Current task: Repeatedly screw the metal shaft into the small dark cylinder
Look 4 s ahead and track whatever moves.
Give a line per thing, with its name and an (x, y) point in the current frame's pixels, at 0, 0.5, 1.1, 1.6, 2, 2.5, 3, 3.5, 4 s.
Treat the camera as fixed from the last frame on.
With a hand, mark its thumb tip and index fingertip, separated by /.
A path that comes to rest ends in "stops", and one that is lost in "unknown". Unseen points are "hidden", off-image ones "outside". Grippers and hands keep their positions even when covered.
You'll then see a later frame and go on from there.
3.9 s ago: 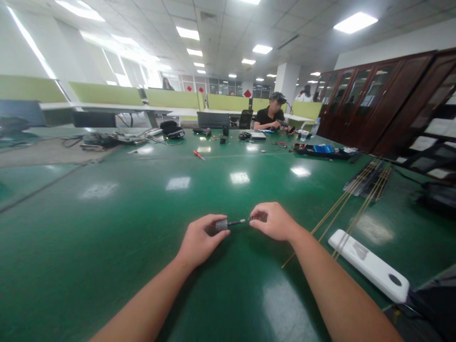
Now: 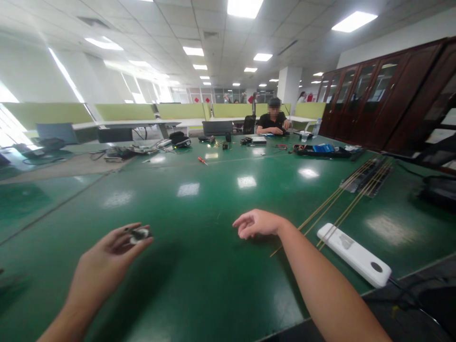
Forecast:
dark cylinder with metal shaft: (140, 235) (217, 223) (221, 226) stops
left hand: (152, 234)/(143, 227) (223, 227)/(224, 214) (225, 232)/(225, 222) stops
right hand: (241, 239)/(233, 228) (235, 232)/(232, 218) (232, 235)/(228, 225) (231, 230)/(228, 227) (230, 230)/(229, 229) stops

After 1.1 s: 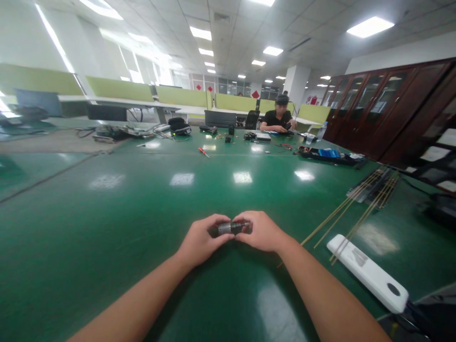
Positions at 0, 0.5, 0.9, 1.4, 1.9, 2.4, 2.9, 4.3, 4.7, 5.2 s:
right hand: (238, 238)/(233, 227) (237, 234)/(233, 229) (236, 233)/(234, 231) (237, 234)/(235, 232) (236, 233)/(235, 232) (238, 232)/(237, 231) (240, 232)/(238, 230) (241, 230)/(240, 228) stops

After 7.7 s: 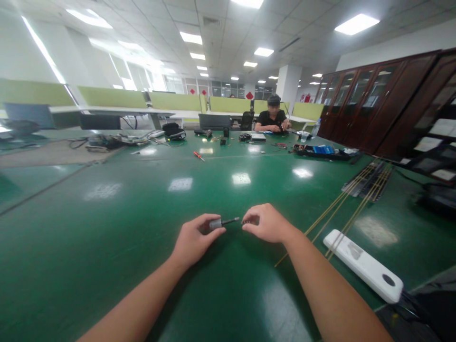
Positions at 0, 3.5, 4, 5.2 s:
dark cylinder with metal shaft: (216, 224) (177, 238) (210, 239) (215, 235)
small metal coil spring: (249, 221) hidden (230, 233) (232, 232)
left hand: (224, 229)/(221, 220) (193, 241)/(191, 229) (215, 246)/(219, 232) (217, 242)/(218, 232)
right hand: (244, 227)/(243, 225) (228, 253)/(222, 238) (221, 247)/(219, 239) (225, 240)/(221, 236)

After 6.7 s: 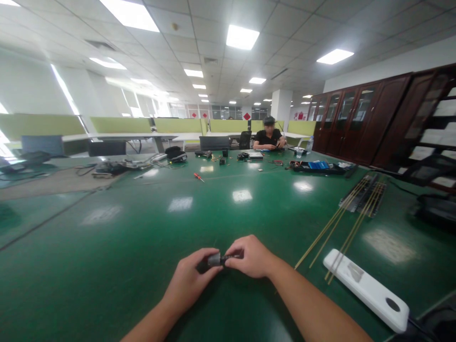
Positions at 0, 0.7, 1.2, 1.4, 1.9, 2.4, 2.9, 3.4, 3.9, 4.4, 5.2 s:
small metal coil spring: (234, 256) (235, 255) (235, 256) (235, 255) (236, 255) (237, 254) (238, 253) (239, 251) stops

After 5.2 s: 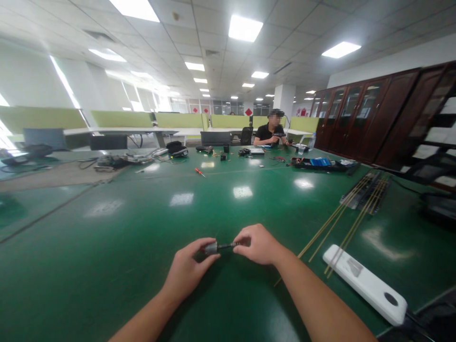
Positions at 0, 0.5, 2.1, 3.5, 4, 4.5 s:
dark cylinder with metal shaft: (212, 248) (211, 248) outside outside (65, 322) (109, 289)
left hand: (215, 255)/(216, 243) (215, 255)/(215, 242) (181, 289)/(184, 256) unknown
right hand: (235, 251)/(233, 248) (236, 249)/(235, 248) (229, 266)/(224, 268) (233, 282)/(222, 268) (233, 283)/(221, 267) (229, 268)/(225, 261)

